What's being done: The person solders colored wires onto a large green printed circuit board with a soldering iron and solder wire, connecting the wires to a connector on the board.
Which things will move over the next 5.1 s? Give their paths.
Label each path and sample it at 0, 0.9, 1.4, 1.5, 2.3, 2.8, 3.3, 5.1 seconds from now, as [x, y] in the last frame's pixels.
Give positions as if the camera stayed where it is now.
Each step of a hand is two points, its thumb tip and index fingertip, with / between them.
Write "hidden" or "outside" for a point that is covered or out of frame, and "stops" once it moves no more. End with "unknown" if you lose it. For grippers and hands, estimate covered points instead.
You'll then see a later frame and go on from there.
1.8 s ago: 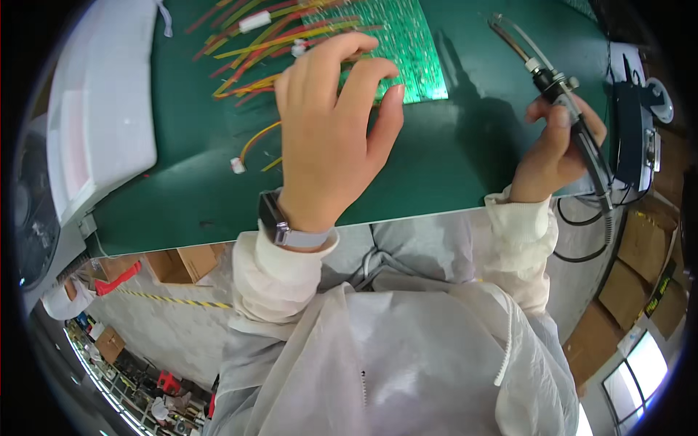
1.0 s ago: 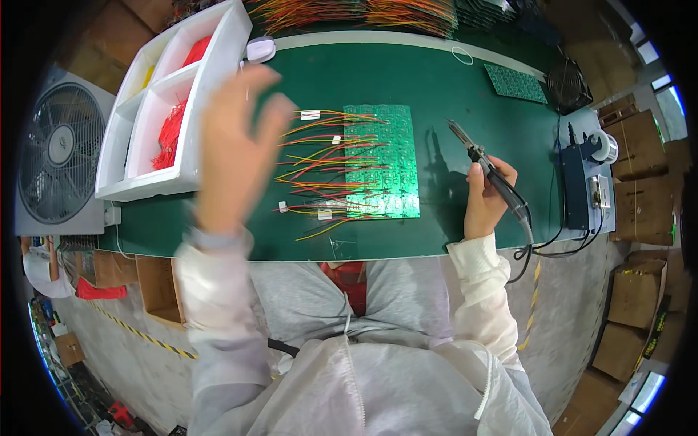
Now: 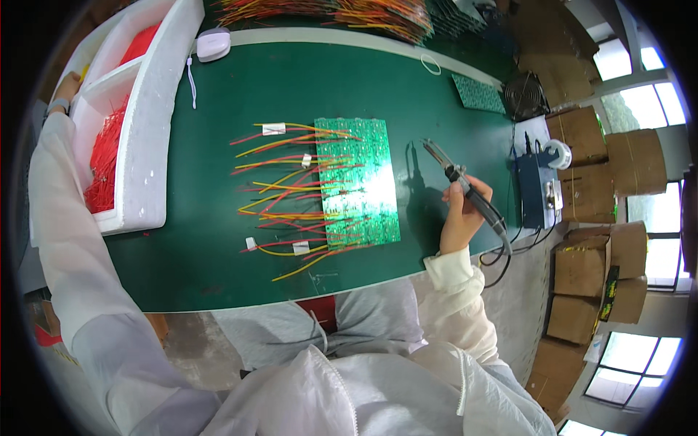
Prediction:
soldering iron with solder feed tube: [460, 180] [465, 190] [456, 191] [451, 186] [461, 193] [455, 149] [449, 155] [434, 162]
small bunch of yellow wires: hidden [96, 70] hidden outside [258, 97] [352, 128] stops
left hand: [81, 77]/[81, 75] [86, 70]/[90, 62] unknown
right hand: [454, 185]/[466, 179] [456, 192]/[470, 186] [445, 195]/[455, 187] [442, 191]/[453, 183] [455, 195]/[467, 191] [446, 152]/[464, 149] [452, 155]/[456, 154] [431, 163]/[442, 155]

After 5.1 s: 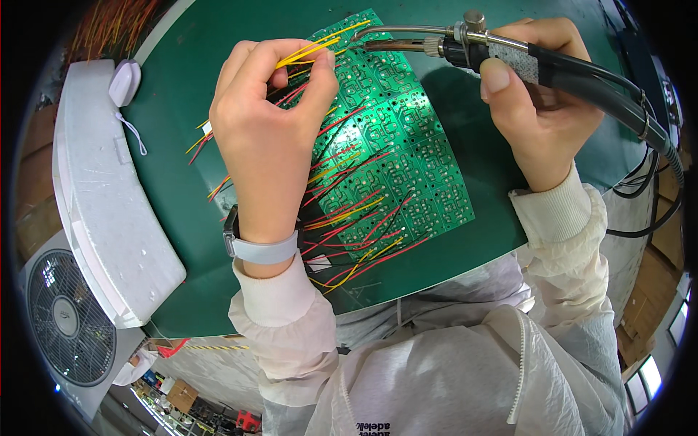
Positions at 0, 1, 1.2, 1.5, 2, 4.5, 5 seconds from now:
soldering iron with solder feed tube: [491, 57] [515, 52] [499, 53] [508, 51] [502, 56] [490, 62] [492, 62]
small bunch of yellow wires: [302, 52] [301, 47] [304, 56] [313, 48] stops
left hand: [320, 59]/[310, 55] [333, 62]/[316, 56] [330, 59]/[315, 51] [331, 57]/[319, 45] [337, 58]/[323, 48] stops
right hand: [483, 62]/[501, 38] [512, 60]/[534, 38] [499, 60]/[521, 33] [504, 56]/[525, 31] [481, 64]/[519, 52] [512, 74]/[518, 50] [513, 77]/[516, 52]

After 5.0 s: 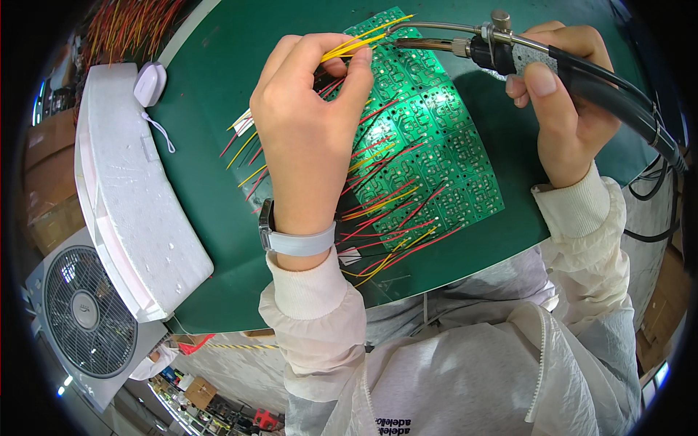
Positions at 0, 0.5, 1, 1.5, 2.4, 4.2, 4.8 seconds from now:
soldering iron with solder feed tube: [510, 56] [512, 55] [516, 53] [515, 52] [517, 25] [515, 33] [533, 4]
right hand: [531, 69]/[531, 45] [534, 69]/[532, 45] [535, 68]/[535, 44] [534, 68]/[535, 44] [542, 23]/[526, 7] [548, 43]/[532, 14] [574, 11]/[553, 4]

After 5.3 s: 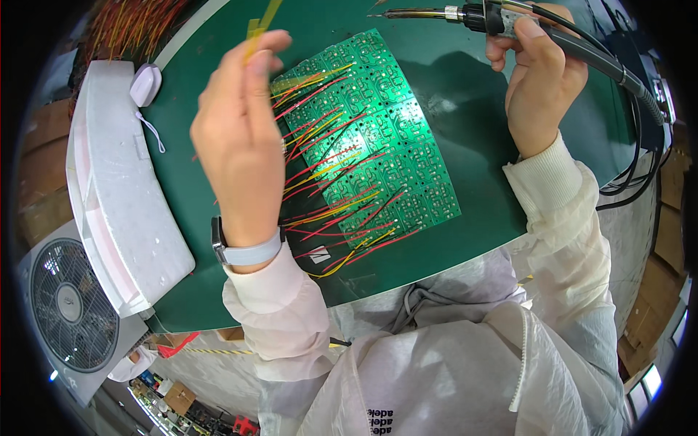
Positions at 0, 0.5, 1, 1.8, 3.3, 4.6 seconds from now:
soldering iron with solder feed tube: [502, 20] [499, 25] [504, 34] [518, 64] [496, 111] [496, 113]
small bunch of yellow wires: [254, 41] [254, 90] [326, 109] [330, 106] [335, 102] [345, 107]
left hand: [264, 54]/[276, 41] [269, 89]/[261, 70] [342, 109]/[339, 99] [353, 112]/[348, 106] [350, 104]/[345, 98] [361, 104]/[359, 97]
right hand: [531, 22]/[526, 23] [527, 22]/[524, 27] [536, 28]/[530, 31] [560, 86]/[544, 58] [527, 138]/[517, 87] [527, 136]/[518, 91]

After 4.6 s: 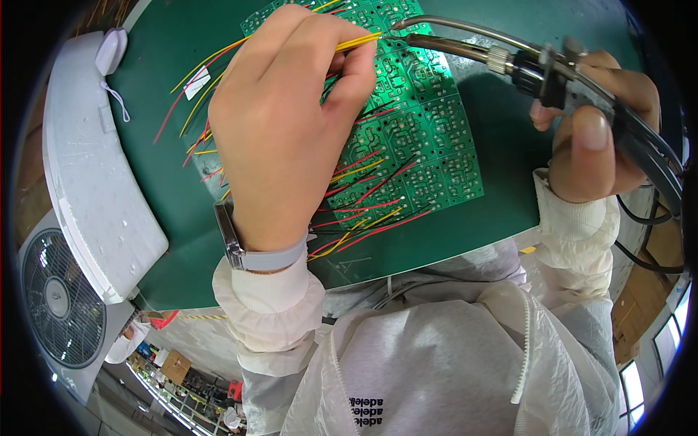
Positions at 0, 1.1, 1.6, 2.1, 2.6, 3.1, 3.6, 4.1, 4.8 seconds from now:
soldering iron with solder feed tube: [554, 81] [587, 58] [588, 80] [588, 88] [593, 72] [615, 63] [617, 61] [609, 74] [605, 73]
small bunch of yellow wires: [347, 45] [268, 1] [338, 67] [326, 55] hidden hidden hidden [349, 72] [330, 69]
left hand: [368, 43]/[367, 32] [293, 19]/[284, 10] [361, 55]/[356, 55] [340, 42]/[328, 44] [374, 60]/[380, 50] [432, 99]/[421, 105] [390, 86]/[377, 93] [377, 66]/[366, 67] [354, 56]/[340, 47]
right hand: [596, 123]/[579, 62] [610, 88]/[606, 62] [610, 115]/[605, 76] [613, 126]/[605, 81] [625, 120]/[615, 73] [643, 105]/[622, 69] [643, 106]/[630, 66] [635, 111]/[628, 76] [634, 111]/[623, 76]

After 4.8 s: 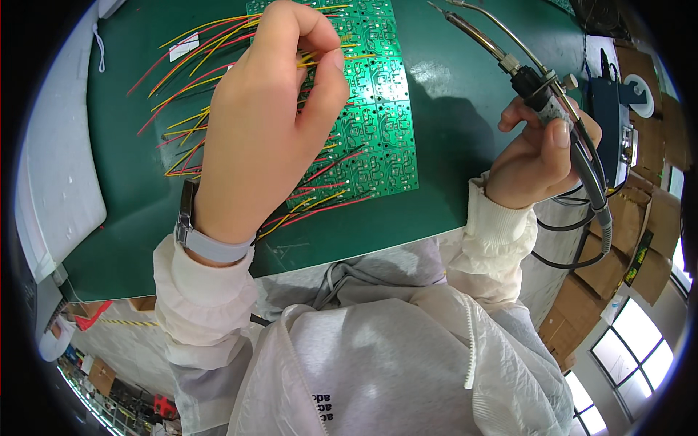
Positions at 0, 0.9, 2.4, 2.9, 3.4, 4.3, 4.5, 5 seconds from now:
soldering iron with solder feed tube: [541, 96] [538, 121] [504, 142] [501, 143] [494, 154] [520, 153] [519, 138] [513, 130]
large green circuit board with wires: [338, 93] [338, 93] [338, 93] [338, 93] [338, 93] [338, 93] [344, 102] [322, 65]
small bunch of yellow wires: [316, 58] [311, 54] [325, 86] [324, 87] [322, 89] [330, 88] [321, 83] [300, 44]
left hand: [340, 52]/[331, 42] [328, 60]/[326, 33] [360, 92]/[358, 86] unknown
right hand: [562, 121]/[557, 100] [558, 152]/[555, 121] [528, 171]/[527, 127] [521, 170]/[524, 126] [502, 186]/[520, 134] [530, 186]/[544, 135] [534, 169]/[545, 129] [528, 154]/[535, 128]

